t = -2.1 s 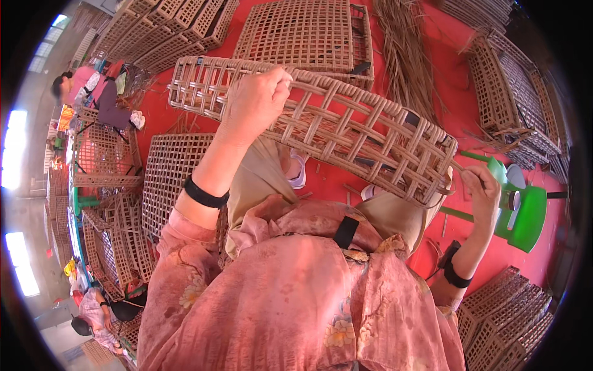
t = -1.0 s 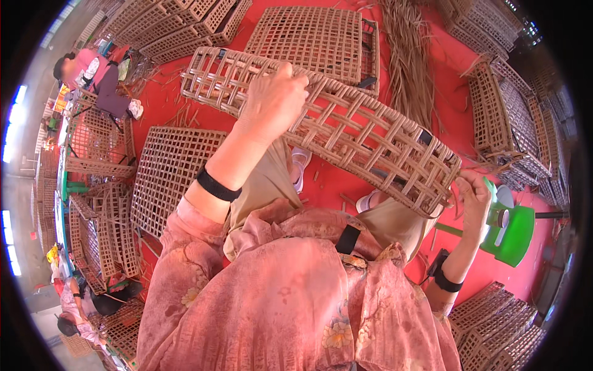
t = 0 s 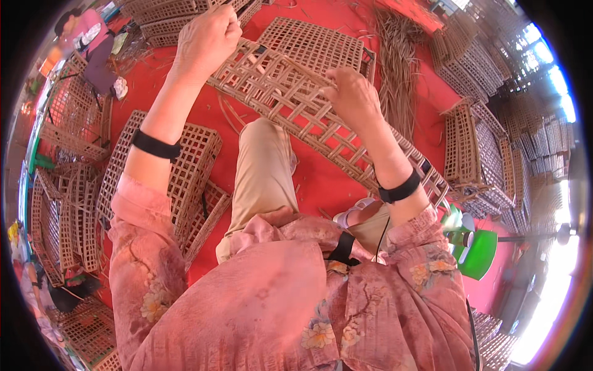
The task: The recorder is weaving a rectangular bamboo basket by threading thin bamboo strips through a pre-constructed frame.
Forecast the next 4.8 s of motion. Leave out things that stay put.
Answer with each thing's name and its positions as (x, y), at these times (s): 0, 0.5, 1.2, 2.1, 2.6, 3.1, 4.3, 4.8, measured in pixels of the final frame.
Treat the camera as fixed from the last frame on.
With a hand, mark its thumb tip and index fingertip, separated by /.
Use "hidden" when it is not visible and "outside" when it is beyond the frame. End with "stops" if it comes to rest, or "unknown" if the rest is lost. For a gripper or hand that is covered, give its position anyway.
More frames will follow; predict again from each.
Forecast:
rectangular woven bamboo basket: (320, 116) (311, 104) (357, 117) (368, 133) (369, 132) (362, 129) (350, 130) (347, 125)
thin bamboo strip: (283, 60) (326, 62) (386, 54) (377, 127) (360, 118) (347, 112) (257, 29) (323, 102)
left hand: (236, 23)/(228, 23) (215, 50)/(198, 51) (242, 69)/(254, 79) (352, 115)/(360, 110) (340, 108)/(342, 100) (320, 97)/(327, 88) (206, 12)/(206, 2) (298, 89)/(303, 83)
right hand: (328, 89)/(331, 75) (332, 80)/(333, 79) (396, 67)/(392, 71) (395, 135)/(395, 140) (382, 134)/(383, 138) (372, 121)/(375, 124) (306, 55)/(297, 58) (344, 113)/(344, 117)

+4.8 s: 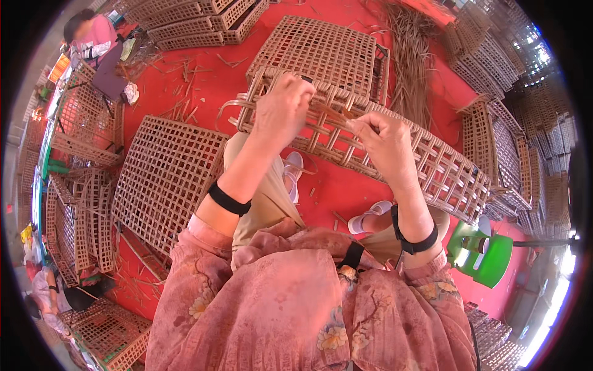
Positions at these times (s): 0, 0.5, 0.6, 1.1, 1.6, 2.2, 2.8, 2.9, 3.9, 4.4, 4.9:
rectangular woven bamboo basket: (357, 137) (362, 137) (360, 136) (359, 136) (353, 137) (350, 127) (371, 135) (371, 135) (414, 129) (436, 144) (429, 91)
thin bamboo strip: (332, 111) (314, 104) (312, 102) (298, 94) (248, 67) (215, 71) (207, 61) (207, 57) (255, 124) (259, 115) (266, 101)
left hand: (305, 97)/(310, 91) (286, 89)/(289, 79) (282, 90)/(285, 85) (265, 87)/(270, 78) (218, 55)/(219, 51) (264, 75)/(256, 67) (273, 67)/(257, 67) (275, 65)/(258, 65) (293, 129)/(283, 133) (288, 136)/(286, 136) (239, 98)/(231, 98)
right hand: (354, 124)/(355, 127) (340, 115)/(343, 119) (339, 109)/(341, 113) (328, 101)/(331, 106) (312, 105)/(324, 79) (274, 152)/(262, 135) (255, 120)/(250, 104) (260, 120)/(254, 103) (531, 159)/(541, 146) (542, 173)/(547, 161) (414, 68)/(415, 39)

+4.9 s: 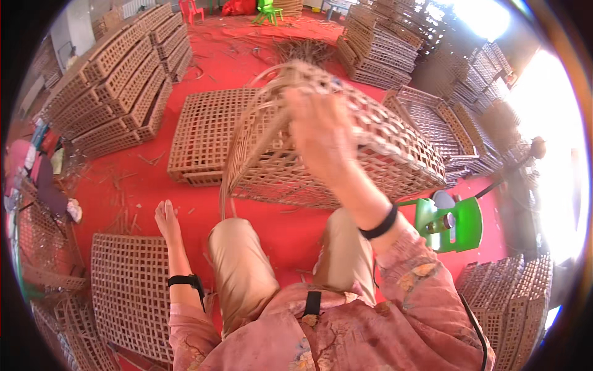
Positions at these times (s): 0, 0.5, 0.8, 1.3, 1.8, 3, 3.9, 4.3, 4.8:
rectangular woven bamboo basket: (324, 144) (312, 191) (323, 196) (321, 198) (323, 202) (263, 225) (258, 223) (242, 185) (242, 185)
thin bamboo strip: (192, 200) (191, 183) (211, 165) (230, 154) (261, 165) (210, 164) (220, 184) (170, 171) (184, 166)
left hand: (170, 198)/(164, 199) (184, 204)/(178, 192) (211, 176)/(205, 155) (225, 169)/(225, 151) (239, 161)/(243, 144) (187, 181)/(199, 167) (170, 189)/(182, 172) (150, 184)/(157, 169) (179, 177)/(183, 162)
right hand: (307, 122)/(299, 94) (241, 220)/(231, 204) (280, 171)/(278, 146) (247, 167)/(245, 153) (296, 182)/(298, 155) (235, 190)/(234, 180) (255, 194)/(264, 180) (192, 170)/(196, 161) (190, 171)/(199, 164)

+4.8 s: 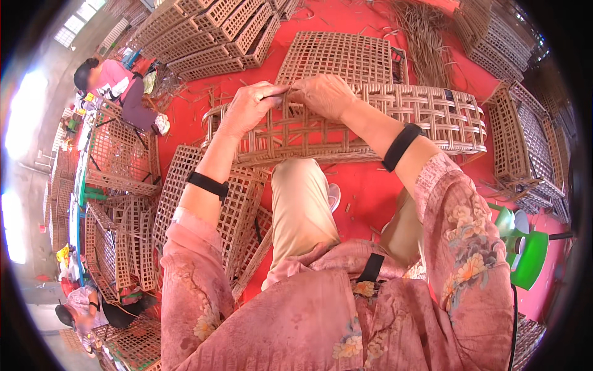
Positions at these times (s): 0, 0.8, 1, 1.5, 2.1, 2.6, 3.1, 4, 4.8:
rectangular woven bamboo basket: (343, 123) (346, 134) (347, 134) (351, 135) (359, 134) (360, 135) (363, 137) (372, 155) (378, 158)
thin bamboo strip: (285, 92) (327, 97) (326, 98) (367, 103) (363, 101) (399, 107) (406, 111) (440, 140) (449, 145)
left hand: (279, 101)/(285, 88) (307, 107)/(317, 93) (305, 102)/(313, 93) (347, 108)/(356, 95) (345, 100)/(348, 92) (375, 111)/(388, 100) (384, 111)/(390, 100) (413, 141)/(426, 125) (431, 146)/(431, 136)
right hand: (291, 98)/(301, 94) (343, 108)/(340, 93) (340, 103)/(337, 94) (376, 119)/(376, 96) (373, 103)/(372, 98) (405, 119)/(403, 103) (417, 128)/(412, 106) (446, 154)/(451, 134) (455, 150)/(453, 138)

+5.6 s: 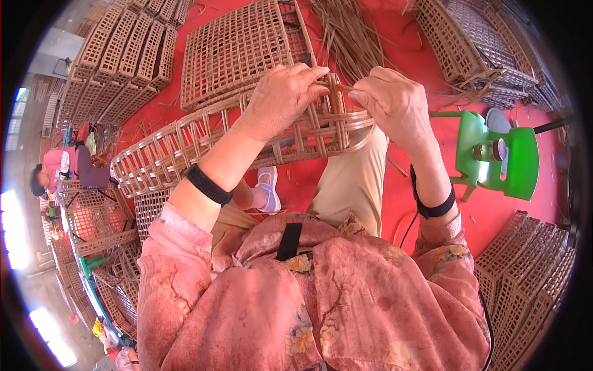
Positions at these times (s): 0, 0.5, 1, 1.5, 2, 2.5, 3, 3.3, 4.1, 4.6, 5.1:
rectangular woven bamboo basket: (246, 134) (244, 134) (231, 131) (222, 128) (209, 143) (213, 135) (232, 132) (247, 120) (236, 128) (297, 73) (322, 67)
thin bamboo strip: (341, 88) (344, 72) (350, 78) (363, 77) (361, 76) (361, 76) (361, 76) (361, 76) (359, 86) outside outside
bunch of thin bamboo strips: hidden hidden hidden hidden hidden hidden hidden (362, 124) (362, 124) (338, 66) (379, 64)
left hand: (323, 89)/(326, 70) (334, 77)/(330, 67) (334, 110)/(330, 68) (361, 89)/(344, 73) (171, 166)/(158, 162) (152, 170)/(143, 169) (146, 174)/(138, 173) (142, 166)/(132, 163) (345, 95)/(319, 80) outside unknown
right hand: (357, 91)/(362, 89) (354, 75)/(352, 74) (362, 110)/(361, 102) (394, 133)/(383, 132) (354, 149)/(350, 150) (343, 170)/(342, 168) (338, 168)/(339, 156) (345, 160)/(355, 141) (319, 111)/(302, 105) (379, 92)/(362, 76) (456, 94)/(436, 72)

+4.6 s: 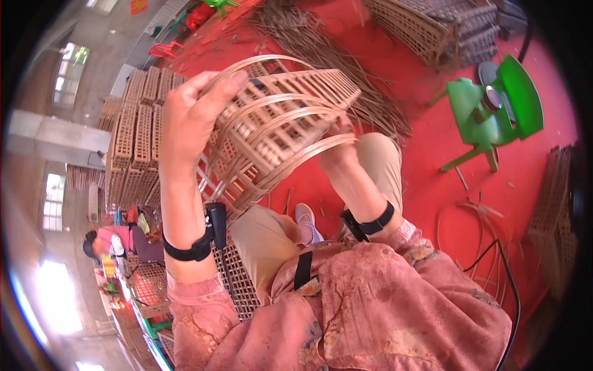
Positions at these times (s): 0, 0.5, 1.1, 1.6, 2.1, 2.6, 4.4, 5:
rectangular woven bamboo basket: (269, 130) (260, 126) (316, 129) (323, 128) (323, 132) (318, 137) (284, 162) (307, 151)
thin bamboo strip: (264, 58) (215, 31) (281, 136) (281, 149) (279, 150) (277, 154) (193, 189) (193, 189)
bunch of thin bamboo strips: (296, 111) (278, 108) (289, 161) (273, 183) (260, 193) (286, 177) (260, 194) (380, 153)
left hand: (240, 78)/(238, 78) (121, 105)/(151, 93) (204, 140)/(226, 130) (216, 189)/(217, 184) (169, 207)/(173, 204) (228, 230)/(229, 239) (260, 190)/(242, 167) (276, 178)/(276, 144)
right hand: (343, 113)/(326, 108) (370, 81)/(352, 75) (321, 134)/(320, 137) (341, 146)/(338, 141) (349, 165)/(344, 152) (348, 160)/(345, 160) (319, 217)/(316, 132) (501, 123)/(491, 121)

